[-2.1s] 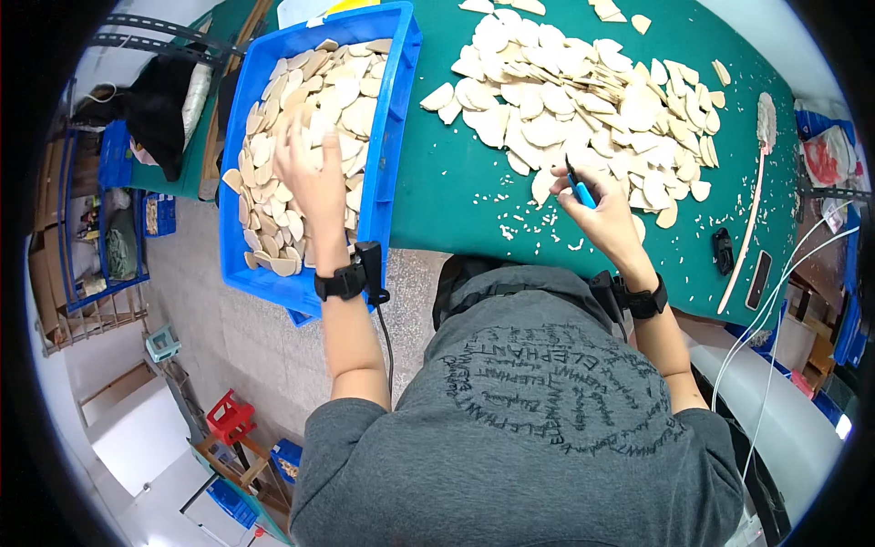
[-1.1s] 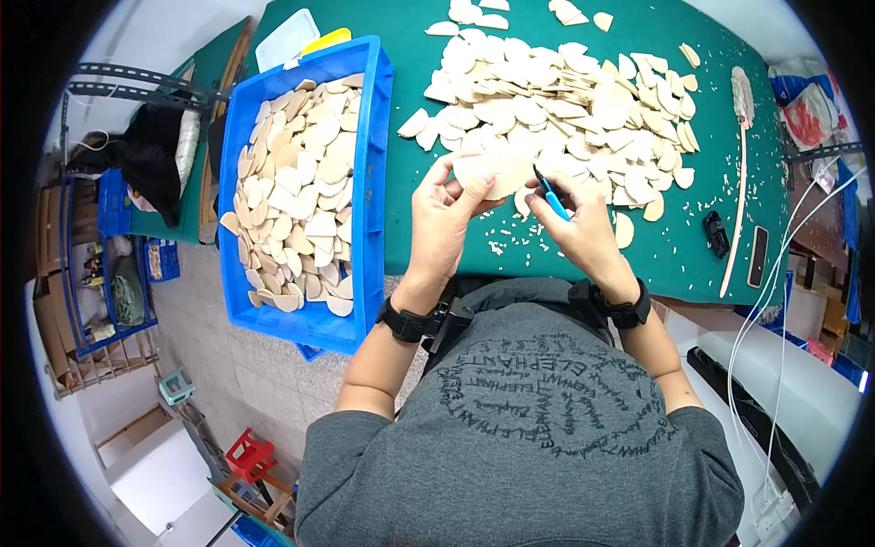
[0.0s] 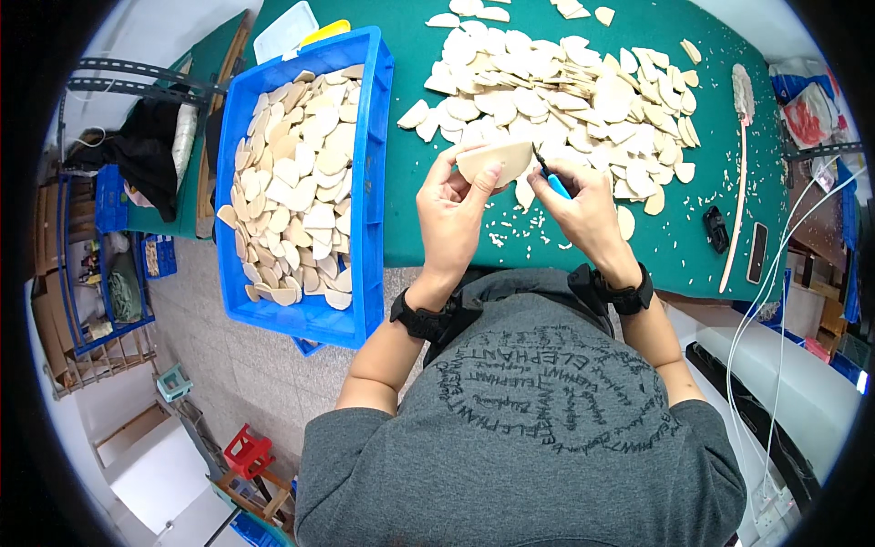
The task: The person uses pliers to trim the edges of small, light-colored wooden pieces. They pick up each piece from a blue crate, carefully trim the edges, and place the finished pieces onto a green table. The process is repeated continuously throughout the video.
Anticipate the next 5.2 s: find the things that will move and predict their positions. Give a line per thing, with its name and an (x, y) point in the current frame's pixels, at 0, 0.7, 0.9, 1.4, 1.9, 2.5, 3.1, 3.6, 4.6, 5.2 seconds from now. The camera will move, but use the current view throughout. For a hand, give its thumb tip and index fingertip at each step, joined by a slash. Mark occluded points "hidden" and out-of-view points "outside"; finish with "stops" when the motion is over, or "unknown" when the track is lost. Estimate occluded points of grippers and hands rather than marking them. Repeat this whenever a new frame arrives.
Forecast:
blue-handled pliers: (551, 178) (583, 184) (589, 198) (552, 186) (547, 191) (559, 165) (608, 198) (574, 181) (569, 177) (610, 194)
half-round wooden piece: hidden (468, 146) (472, 141) (493, 182) (490, 186) (461, 188) hidden hidden hidden hidden
half-round wooden piece: hidden hidden hidden hidden hidden hidden (519, 140) (520, 175) (471, 187) hidden
left hand: (495, 166)/(485, 144) (455, 146)/(436, 137) (480, 152)/(459, 144) (505, 184)/(505, 161) (501, 190)/(499, 165) (468, 188)/(467, 167) (528, 144)/(516, 130) (536, 173)/(533, 156) (480, 180)/(476, 160) (511, 172)/(513, 151)
right hand: (534, 180)/(536, 175) (560, 185)/(563, 186) (567, 197)/(570, 195) (532, 197)/(531, 175) (530, 198)/(528, 185) (534, 176)/(532, 172) (585, 197)/(584, 193) (554, 185)/(560, 164) (546, 183)/(549, 174) (588, 193)/(591, 183)

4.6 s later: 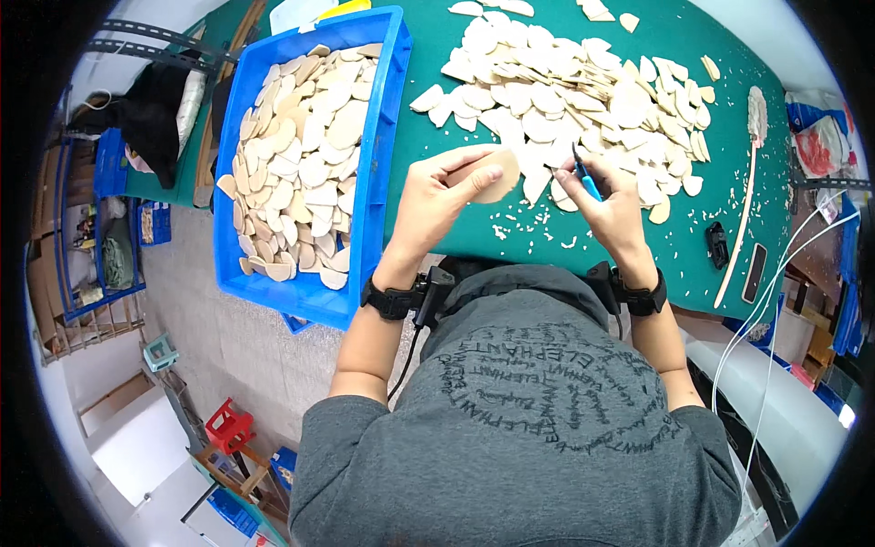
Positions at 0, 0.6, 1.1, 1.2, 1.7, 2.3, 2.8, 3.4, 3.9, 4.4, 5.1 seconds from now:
blue-handled pliers: (584, 176) (621, 199) (580, 186) (577, 186) (576, 186) (584, 175) (613, 189) (578, 175) (574, 179) (588, 172) (602, 200)
half-round wooden piece: hidden (520, 160) (524, 168) (524, 166) (526, 169) (498, 167) hidden hidden hidden hidden hidden
half-round wooden piece: hidden hidden hidden hidden hidden hidden (498, 124) (524, 159) (522, 168) (437, 146) hidden
half-round wooden piece: hidden hidden hidden hidden hidden hidden (539, 189) (539, 189) (539, 189) (539, 189) (518, 154)
left hand: (496, 169)/(493, 149) (521, 166)/(525, 145) (523, 153)/(535, 142) (533, 167)/(533, 139) (534, 180)/(531, 146) (505, 171)/(498, 139) (503, 138)/(481, 127) (535, 159)/(533, 139) (531, 170)/(528, 147) (436, 145)/(433, 131) (524, 158)/(511, 157)
right hand: (560, 180)/(564, 172) (600, 195)/(603, 185) (562, 192)/(562, 181) (560, 193)/(558, 182) (560, 192)/(558, 177) (561, 177)/(560, 174) (593, 187)/(593, 180) (560, 177)/(561, 161) (558, 183)/(559, 165) (568, 174)/(570, 167) (583, 200)/(585, 189)

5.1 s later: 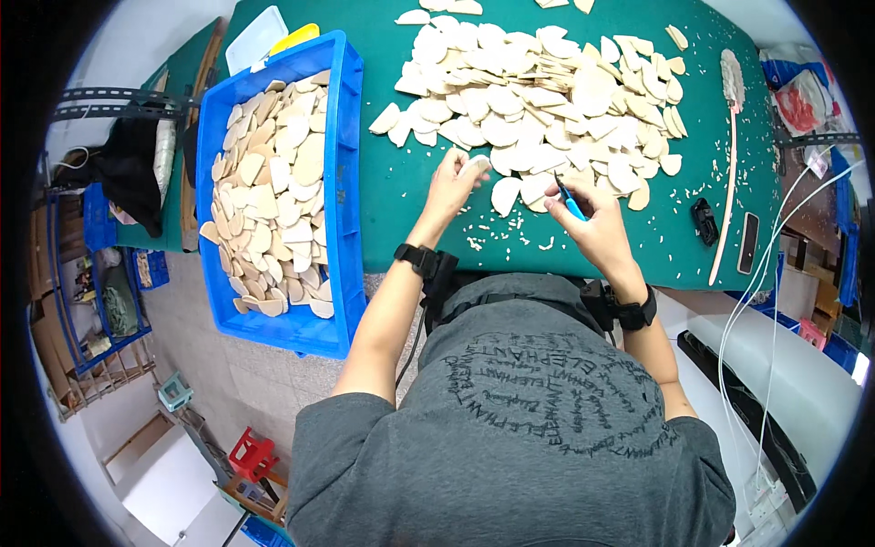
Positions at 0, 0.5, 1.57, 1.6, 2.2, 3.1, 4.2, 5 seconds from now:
blue-handled pliers: (569, 201) (530, 197) (522, 194) (522, 195) (575, 184) (542, 194) (541, 187) (536, 166)
half-round wooden piece: (474, 168) (462, 205) (460, 213) (460, 213) hidden hidden hidden hidden
half-round wooden piece: (505, 196) (505, 196) (505, 196) (505, 196) (505, 196) (489, 187) (457, 187) (472, 205)
left hand: (487, 166)/(475, 166) (501, 214)/(472, 166) (493, 208)/(478, 178) (494, 207)/(478, 178) (442, 173)/(419, 156) (503, 187)/(479, 174) (468, 189)/(444, 176) (470, 196)/(473, 186)
right hand: (548, 205)/(550, 192) (513, 208)/(511, 197) (507, 208)/(507, 197) (507, 207)/(508, 197) (554, 192)/(553, 188) (527, 201)/(524, 178) (523, 195)/(521, 185) (507, 179)/(504, 179)

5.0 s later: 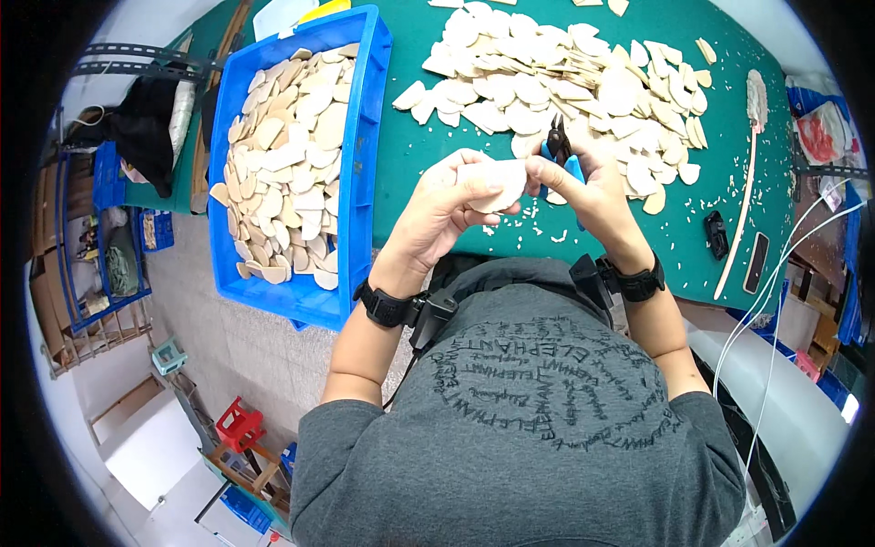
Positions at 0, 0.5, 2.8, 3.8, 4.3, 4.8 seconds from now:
blue-handled pliers: (561, 150) (548, 157) (568, 179) (618, 195) (572, 171) (556, 171)
half-round wooden piece: (492, 185) (494, 202) hidden hidden hidden hidden
half-round wooden piece: hidden hidden hidden (510, 119) (516, 156) (499, 162)
left hand: (492, 174)/(495, 166) (492, 186)/(502, 184) (515, 177)/(498, 160) (519, 127)/(492, 109) (517, 152)/(514, 138) (504, 159)/(499, 143)
right hand: (531, 160)/(528, 160) (520, 172)/(510, 174) (553, 182)/(553, 172) (597, 191)/(600, 182) (552, 176)/(551, 165) (538, 180)/(541, 171)

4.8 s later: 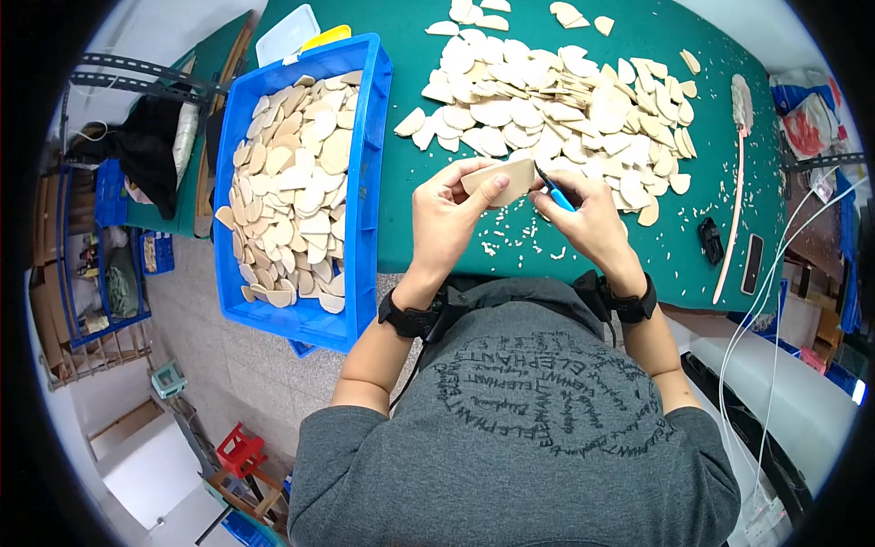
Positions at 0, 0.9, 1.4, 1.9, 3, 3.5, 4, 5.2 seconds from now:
blue-handled pliers: (552, 189) (600, 185) (600, 193) (559, 187) (569, 180) (602, 200) (574, 199) (572, 191)
half-round wooden piece: hidden hidden (518, 144) (488, 168) (438, 164) hidden hidden hidden
half-round wooden piece: hidden hidden hidden hidden (522, 171) (520, 177) (522, 197) (431, 182)
left hand: (504, 179)/(499, 164) (390, 112)/(375, 108) (516, 117)/(529, 129) (501, 170)/(496, 151) (433, 164)/(427, 147) (532, 182)/(510, 169) (536, 190)/(535, 175) (441, 179)/(439, 162)
right hand: (536, 198)/(538, 190) (578, 187)/(579, 183) (580, 191)/(581, 185) (537, 193)/(538, 184) (546, 186)/(547, 181) (582, 201)/(582, 194) (558, 206)/(557, 191) (552, 197)/(552, 192)

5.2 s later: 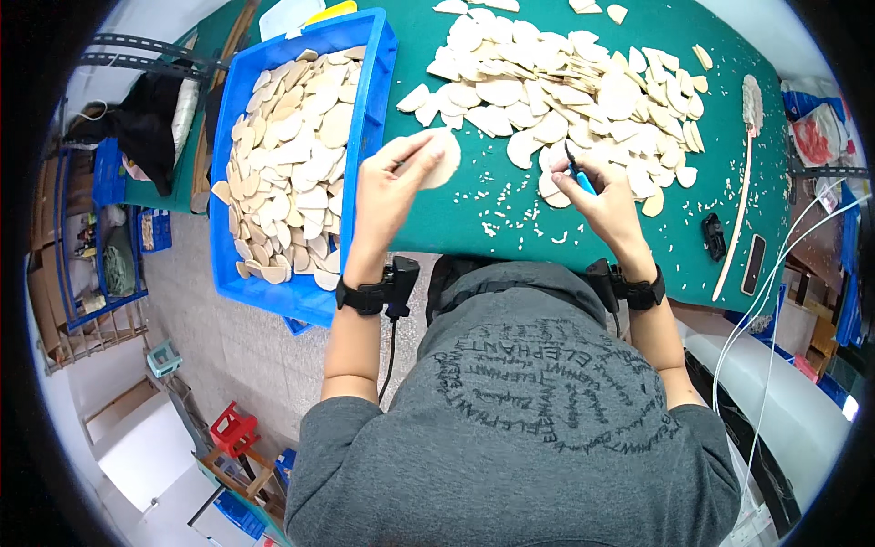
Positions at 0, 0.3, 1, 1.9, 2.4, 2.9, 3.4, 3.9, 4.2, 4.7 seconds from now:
blue-handled pliers: (577, 174) (561, 157) (566, 168) (584, 186) (559, 181) (555, 179) (554, 180) (579, 178) (609, 193) (638, 199)
half-round wooden piece: (432, 157) (493, 190) (418, 183) hidden hidden hidden hidden hidden hidden hidden
half-round wooden piece: (521, 149) (521, 149) (521, 149) (528, 162) (506, 176) (501, 174) (498, 173) (379, 147) hidden hidden
left hand: (442, 154)/(441, 137) (506, 180)/(510, 167) (417, 171)/(429, 157) (539, 170)/(533, 160) (521, 175)/(516, 150) (515, 172)/(511, 148) (511, 171)/(508, 149) (378, 141)/(374, 125) (464, 102)/(453, 88) (547, 119)/(543, 116)
right hand: (556, 178)/(556, 173) (538, 166)/(532, 161) (541, 177)/(540, 176) (566, 191)/(567, 185) (541, 189)/(541, 182) (540, 190)/(539, 178) (536, 187)/(538, 181) (560, 179)/(561, 174) (592, 195)/(595, 185) (623, 197)/(622, 189)

